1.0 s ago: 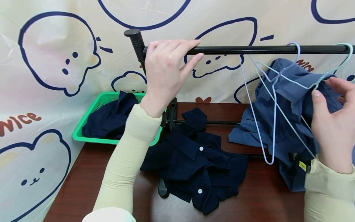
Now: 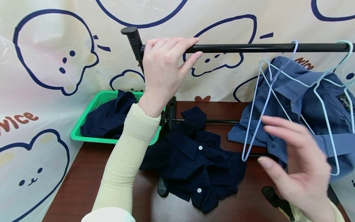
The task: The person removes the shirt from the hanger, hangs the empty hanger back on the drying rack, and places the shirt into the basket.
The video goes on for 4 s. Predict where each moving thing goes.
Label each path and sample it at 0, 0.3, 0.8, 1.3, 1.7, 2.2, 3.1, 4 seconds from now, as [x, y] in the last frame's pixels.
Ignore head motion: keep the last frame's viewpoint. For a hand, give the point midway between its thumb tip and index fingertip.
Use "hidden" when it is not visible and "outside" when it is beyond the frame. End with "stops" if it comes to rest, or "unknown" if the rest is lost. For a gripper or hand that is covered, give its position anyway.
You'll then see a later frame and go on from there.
navy shirt with white buttons: [194, 162] [194, 162] [194, 162] [193, 161] [192, 160] [195, 157] [195, 150] [192, 139]
left hand: [196, 45] [196, 45] [196, 45] [195, 44] [193, 66] [194, 129] [182, 155] [179, 137]
right hand: [262, 145] [211, 157] [186, 164] [192, 165] [193, 162] [198, 150] [200, 145] [198, 136]

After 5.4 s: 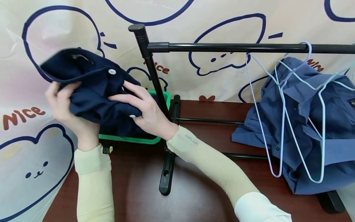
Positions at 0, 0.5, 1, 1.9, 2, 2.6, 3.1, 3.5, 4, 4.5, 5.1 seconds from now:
navy shirt with white buttons: [100, 93] [127, 115] [126, 115] [131, 118] [131, 118] [130, 118] [131, 117] [130, 119] [122, 116] stops
left hand: [75, 85] [107, 111] [104, 107] [128, 123] [128, 124] [128, 122] [129, 121] [128, 119] [122, 108] [126, 95] [161, 81]
right hand: [120, 104] [132, 114] [134, 127] [138, 128] [138, 129] [137, 128] [144, 132] [166, 137] [193, 136] [205, 132] [222, 128]

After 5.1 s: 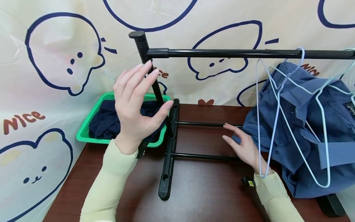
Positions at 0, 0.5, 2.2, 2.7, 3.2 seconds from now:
left hand: [160, 86] [190, 62] [202, 48] stops
right hand: [221, 131] [237, 130] unknown

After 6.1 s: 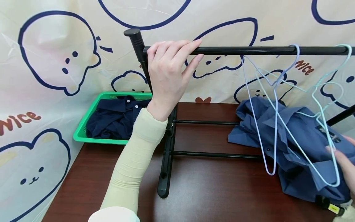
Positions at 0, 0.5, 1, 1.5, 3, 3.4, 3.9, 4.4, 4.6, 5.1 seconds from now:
slate blue collared shirt: [294, 148] [274, 143] [266, 140] [251, 138] [225, 142] [213, 147] [197, 154] [200, 153] stops
mint green wire hanger: [310, 133] [285, 134] [276, 135] [257, 133] [227, 136] [218, 137] [204, 141] [199, 141] [196, 140] [195, 137]
left hand: [198, 46] [196, 47] [194, 67] [203, 117] [190, 134] [178, 133] [156, 137] [155, 141] [154, 138] [157, 132]
right hand: [330, 142] [295, 145] [282, 143] [266, 139] [232, 133] [222, 136] [208, 142] [214, 139] [222, 142] [230, 144]

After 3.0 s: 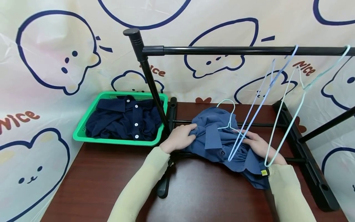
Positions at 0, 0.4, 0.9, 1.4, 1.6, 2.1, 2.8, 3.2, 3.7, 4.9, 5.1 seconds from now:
slate blue collared shirt: [225, 143] [213, 148] [197, 155] [200, 153] [199, 153] [200, 152] [198, 153] [196, 151] [194, 149] [190, 148] [188, 149]
mint green wire hanger: [227, 137] [218, 138] [204, 142] [199, 142] [196, 141] [195, 138] [190, 139] [186, 139] [179, 135] [178, 127] [179, 125]
left hand: [190, 135] [177, 133] [155, 137] [154, 141] [153, 139] [157, 132] [170, 134] [171, 132] [158, 128] [158, 124] [158, 122]
right hand: [233, 134] [223, 137] [208, 143] [214, 139] [223, 143] [230, 145] [225, 144] [222, 143] [230, 140] [214, 139] [201, 140]

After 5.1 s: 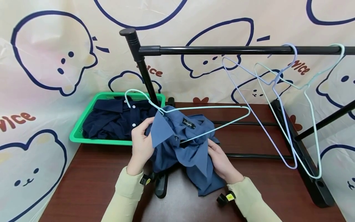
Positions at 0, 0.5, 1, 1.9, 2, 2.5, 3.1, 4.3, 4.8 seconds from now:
slate blue collared shirt: [186, 148] [184, 150] [184, 153] [186, 156] [186, 156] [187, 155] [187, 156] [191, 156] [191, 156]
mint green wire hanger: [176, 125] [185, 131] [182, 134] [189, 140] [189, 141] [206, 136] [210, 136] [227, 150] [239, 152]
left hand: [156, 122] [167, 129] [165, 131] [173, 135] [174, 135] [169, 136] [170, 136] [182, 144] [173, 138]
right hand: [199, 139] [184, 145] [197, 150] [221, 139] [221, 139] [238, 138] [237, 136] [227, 136] [239, 137]

